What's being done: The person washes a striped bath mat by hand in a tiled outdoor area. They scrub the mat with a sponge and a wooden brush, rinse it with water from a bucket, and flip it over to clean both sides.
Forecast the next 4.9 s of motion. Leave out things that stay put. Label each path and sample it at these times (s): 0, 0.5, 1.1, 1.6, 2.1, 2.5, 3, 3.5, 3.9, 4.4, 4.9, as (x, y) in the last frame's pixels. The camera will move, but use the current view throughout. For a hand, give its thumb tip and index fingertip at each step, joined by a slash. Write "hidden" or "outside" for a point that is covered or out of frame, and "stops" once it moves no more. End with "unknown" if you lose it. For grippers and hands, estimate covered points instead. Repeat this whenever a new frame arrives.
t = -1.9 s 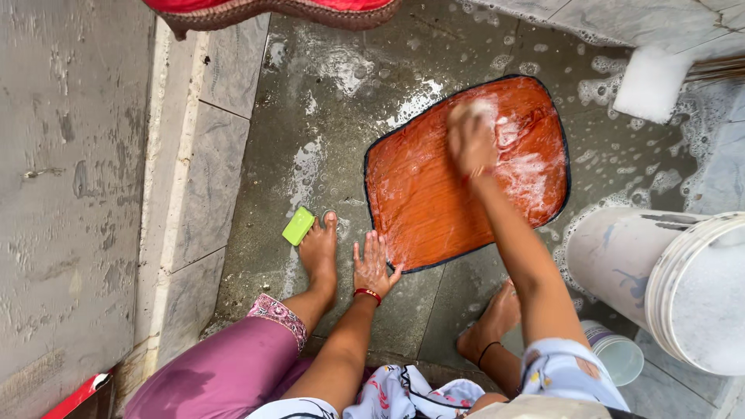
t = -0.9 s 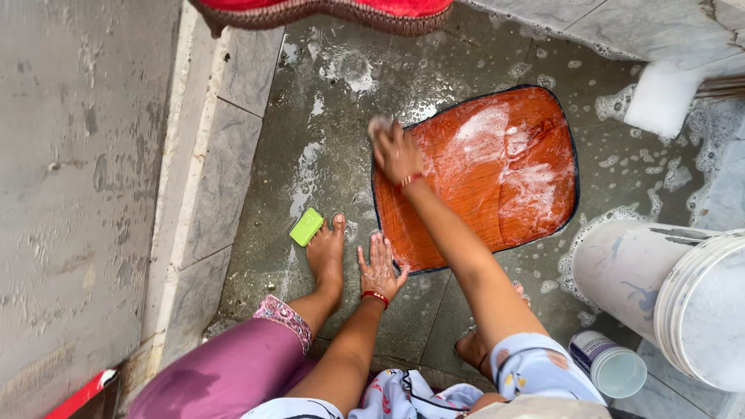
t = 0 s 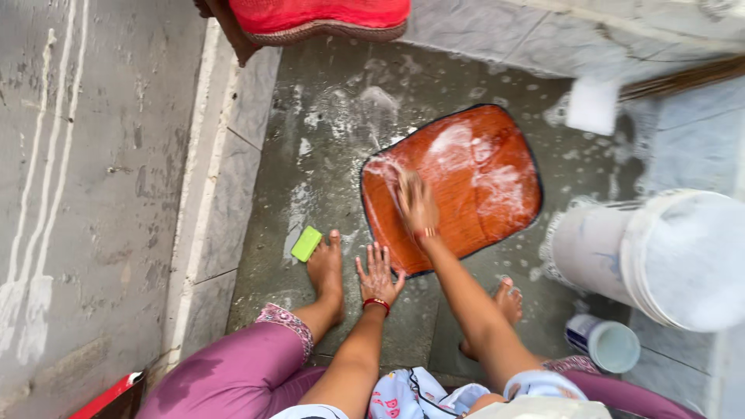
striped bath mat with orange backing: (452, 189) (449, 200) (451, 194) (451, 194) (451, 194) (451, 194) (451, 194) (456, 203) (451, 194) (455, 190) (464, 181)
wooden scrub brush: (410, 196) (439, 238) (439, 238) (439, 238) (439, 238) (439, 238) (443, 238) (497, 235) (491, 216) (535, 165) (498, 162)
left hand: (364, 249)/(338, 237) (407, 271)/(389, 242) (445, 215)/(450, 220) (420, 216)/(426, 217) (415, 213)/(418, 212) (410, 228)/(413, 227) (412, 281)/(422, 234) (411, 285)/(432, 272) (428, 291)/(445, 278) (433, 309)/(449, 283) (436, 310)/(452, 282)
right hand: (399, 194)/(409, 176) (651, 230)/(634, 224) (545, 240)/(523, 236) (403, 200)/(401, 193) (398, 240)/(391, 236) (406, 238)/(394, 228) (427, 249)/(447, 229) (476, 223)/(503, 213) (458, 214)/(458, 195) (500, 169)/(504, 148) (470, 168)/(464, 152)

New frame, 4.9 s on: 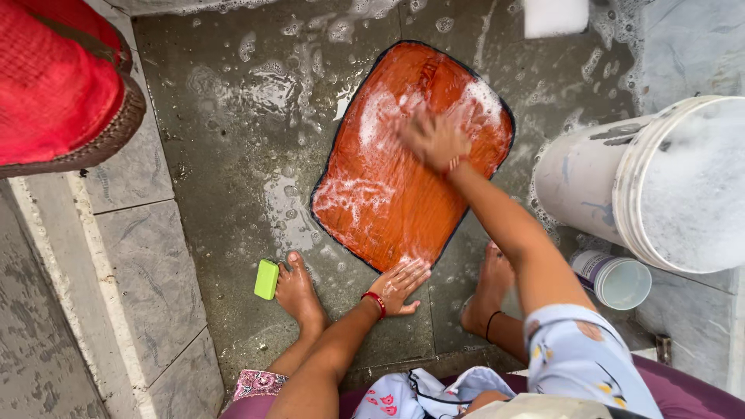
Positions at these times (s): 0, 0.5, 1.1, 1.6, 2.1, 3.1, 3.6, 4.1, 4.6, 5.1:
striped bath mat with orange backing: (411, 157) (410, 160) (414, 161) (415, 144) (419, 145) (412, 173) (401, 167) stops
wooden scrub brush: (433, 137) (404, 193) (388, 194) (387, 247) (400, 267) (366, 184) (342, 182) (329, 166) (335, 137) (342, 106)
left hand: (417, 305)/(427, 272) (419, 312)/(430, 276) (418, 322)/(433, 287) (419, 318)/(433, 283) (421, 317)/(432, 284) (321, 195)/(315, 203) (312, 203)/(295, 197) (314, 205)/(282, 185) stops
right hand: (409, 147)/(397, 132) (383, 207)/(365, 195) (376, 197)/(345, 195) (374, 255)/(346, 257) (376, 278)/(353, 275) (370, 202)/(373, 182) (356, 177)/(353, 163) (338, 171)/(330, 147) (339, 151)/(355, 114) (342, 121)/(361, 101)

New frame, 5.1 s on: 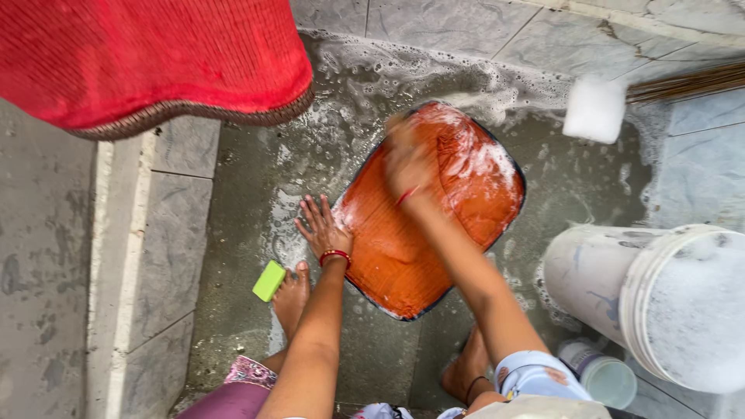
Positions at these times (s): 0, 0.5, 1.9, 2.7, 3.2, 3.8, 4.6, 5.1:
striped bath mat with orange backing: (427, 211) (427, 216) (427, 213) (428, 218) (427, 217) (441, 225) (430, 232) (424, 232)
wooden scrub brush: (402, 142) (485, 169) (509, 190) (364, 200) (541, 199) (466, 300) (463, 293) (458, 299)
left hand: (338, 223)/(320, 195) (339, 228)/(315, 202) (343, 226)/(318, 203) (337, 229)/(315, 207) (340, 227)/(320, 200) (380, 175)/(377, 192) (434, 324)/(429, 307) (403, 245)/(380, 208)
right hand: (393, 155)/(417, 142) (464, 176)/(482, 169) (486, 199)/(502, 196) (381, 201)/(380, 190) (520, 189)/(545, 176) (449, 308)/(486, 295) (447, 312)/(482, 297) (398, 325)/(426, 309)

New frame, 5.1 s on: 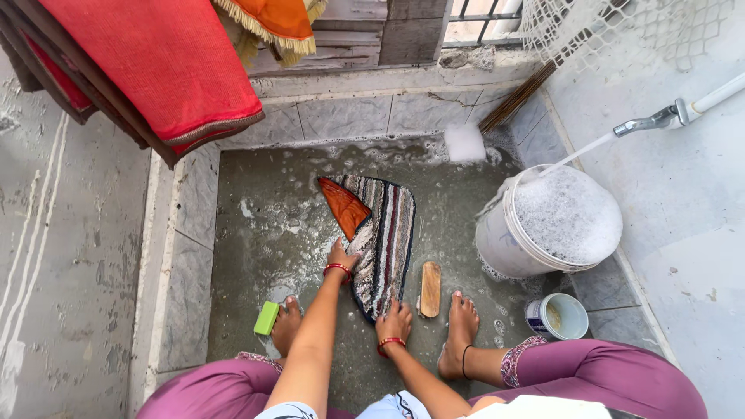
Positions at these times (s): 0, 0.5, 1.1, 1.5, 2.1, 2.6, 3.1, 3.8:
striped bath mat with orange backing: (375, 239) (371, 243) (356, 267) (382, 234) (364, 226) (363, 220) stops
left hand: (362, 251)/(338, 232) (332, 240)/(332, 239) (268, 221)/(270, 222) (295, 184)/(298, 182) (283, 235)/(287, 238) (355, 230)/(363, 227) (345, 229)/(352, 225) (366, 229)/(364, 227)
right hand: (379, 312)/(396, 292) (389, 286)/(391, 290) (447, 261)/(447, 251) (469, 257)/(476, 254) (504, 222)/(497, 223) (492, 187)/(474, 192) (562, 201)/(554, 198) (401, 244)/(416, 228)

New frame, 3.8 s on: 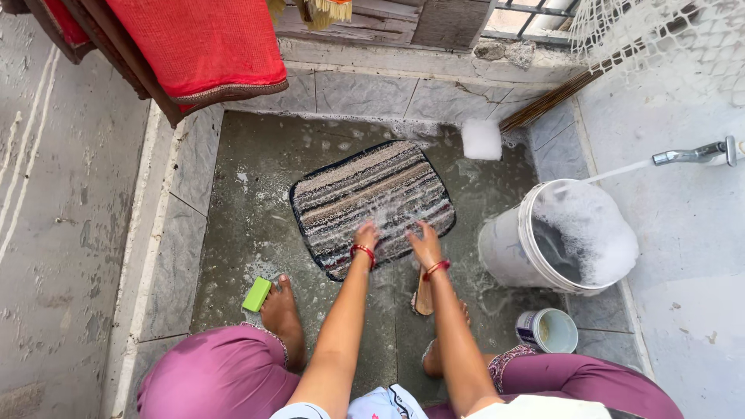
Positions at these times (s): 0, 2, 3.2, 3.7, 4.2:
striped bath mat with orange backing: (372, 207) (389, 229) (391, 227) (390, 225) (389, 221)
wooden scrub brush: (424, 291) (374, 299) (380, 233) (338, 241) (316, 241)
left hand: (373, 220)/(370, 218) (375, 312)/(346, 287) (369, 309)/(347, 287) (369, 321)/(367, 299) (369, 331)/(370, 302)
right hand: (409, 242)/(425, 227) (384, 273)/(382, 270) (371, 231)/(377, 230) (334, 244)/(326, 233) (313, 247)/(311, 238)

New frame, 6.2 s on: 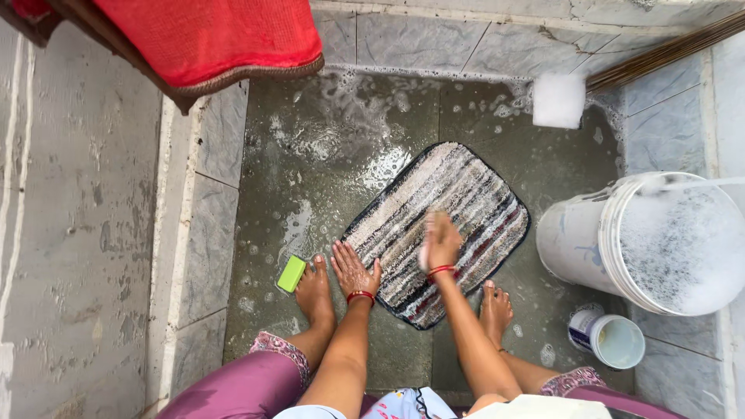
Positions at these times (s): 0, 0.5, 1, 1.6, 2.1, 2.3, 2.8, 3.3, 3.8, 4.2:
striped bath mat with orange backing: (431, 234) (438, 232) (433, 229) (438, 227) (436, 230) (436, 233) (390, 227) (394, 219) (383, 218) (382, 224)
wooden scrub brush: (433, 236) (432, 188) (412, 184) (357, 241) (466, 160) (468, 231) (419, 232) (429, 223) (458, 223) (457, 221)
left hand: (376, 259)/(344, 242) (379, 261)/(346, 243) (376, 264)/(344, 245) (374, 263)/(343, 243) (376, 258)/(345, 236) (373, 247)/(344, 229) (318, 189)/(301, 183) (394, 249)/(382, 224) (452, 285)/(456, 256) (454, 317)/(459, 286)
right hand: (429, 225)/(439, 228) (416, 183)/(416, 183) (399, 185)/(404, 183) (372, 205)/(363, 197) (456, 154)/(472, 141) (451, 216)/(472, 198) (663, 243)/(657, 252) (408, 229)/(441, 206) (441, 216)/(458, 216) (432, 225)/(442, 210)

